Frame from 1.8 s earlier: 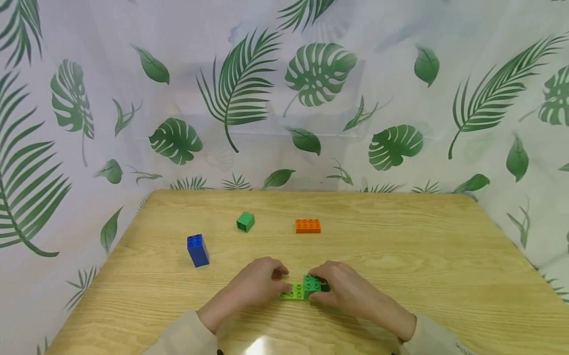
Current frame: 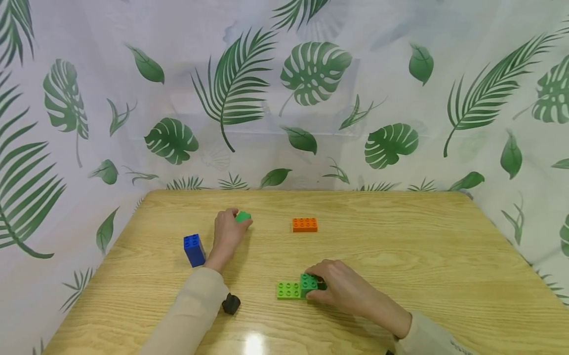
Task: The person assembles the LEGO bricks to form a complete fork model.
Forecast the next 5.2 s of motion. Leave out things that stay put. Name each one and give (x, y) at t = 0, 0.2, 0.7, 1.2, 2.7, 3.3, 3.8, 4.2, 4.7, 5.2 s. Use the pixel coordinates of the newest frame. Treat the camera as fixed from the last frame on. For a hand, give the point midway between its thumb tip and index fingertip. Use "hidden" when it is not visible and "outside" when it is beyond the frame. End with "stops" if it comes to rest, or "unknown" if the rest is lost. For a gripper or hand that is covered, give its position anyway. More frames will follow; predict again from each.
green square LEGO brick: (243, 218) (243, 218) (246, 220) (247, 225) (274, 255) (283, 277) (283, 282) stops
left hand: (257, 211) (258, 212) (258, 215) (256, 221) (287, 247) (296, 269) (296, 274) stops

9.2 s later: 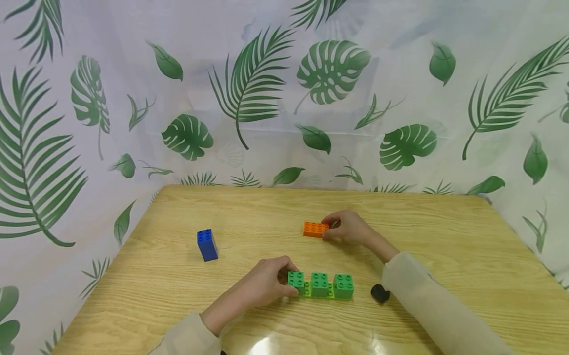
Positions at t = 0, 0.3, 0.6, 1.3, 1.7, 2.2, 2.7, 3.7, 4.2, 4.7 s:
green square LEGO brick: (296, 282) (296, 281) (296, 282) (297, 282) (296, 282) (296, 282) (298, 268) (297, 245) stops
lime LEGO plate with two green bricks: (319, 288) (319, 288) (319, 288) (319, 288) (320, 288) (320, 288) (322, 275) (320, 252) stops
flat orange LEGO brick: (317, 230) (317, 242) (317, 254) (318, 263) stops
left hand: (306, 275) (307, 275) (307, 276) (307, 276) (307, 276) (307, 276) (310, 262) (309, 240) stops
right hand: (327, 225) (328, 237) (328, 248) (333, 247) (340, 274) (341, 283) (345, 269) (343, 246) stops

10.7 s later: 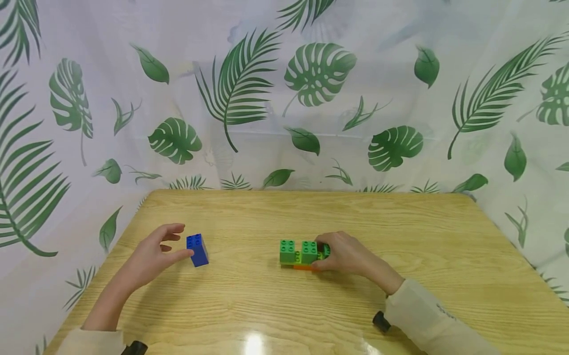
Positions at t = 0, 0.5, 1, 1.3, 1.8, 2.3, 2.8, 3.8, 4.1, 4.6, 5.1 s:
tall blue LEGO brick: (197, 249) (198, 250) (199, 251) (203, 253) (230, 267) (257, 276) (290, 284) (311, 286) stops
left hand: (207, 232) (212, 238) (211, 238) (217, 241) (242, 252) (269, 263) (299, 269) (319, 271) (309, 253) (300, 240) (304, 247)
right hand: (320, 252) (320, 249) (330, 249) (332, 248) (332, 249) (332, 248) (332, 249) (332, 249) (331, 249) (328, 249) (327, 252)

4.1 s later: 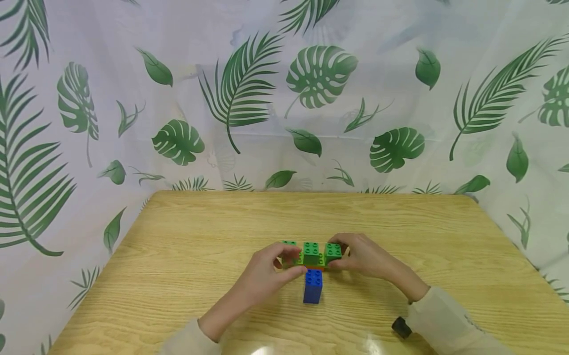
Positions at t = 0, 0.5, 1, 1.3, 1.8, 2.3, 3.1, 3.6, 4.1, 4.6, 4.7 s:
green square LEGO brick: (289, 249) (289, 251) (289, 250) (289, 251) (288, 244) (284, 248) (288, 260) (289, 263) stops
lime LEGO plate with two green bricks: (311, 256) (311, 257) (310, 257) (311, 257) (313, 252) (311, 254) (316, 266) stops
flat orange LEGO brick: (310, 268) (310, 268) (310, 267) (311, 268) (312, 264) (310, 268) (315, 281) stops
left hand: (310, 253) (301, 241) (306, 248) (305, 252) (305, 247) (304, 251) (307, 263) (307, 264) stops
right hand: (333, 250) (330, 250) (329, 253) (329, 254) (331, 250) (332, 253) (336, 264) (335, 267) stops

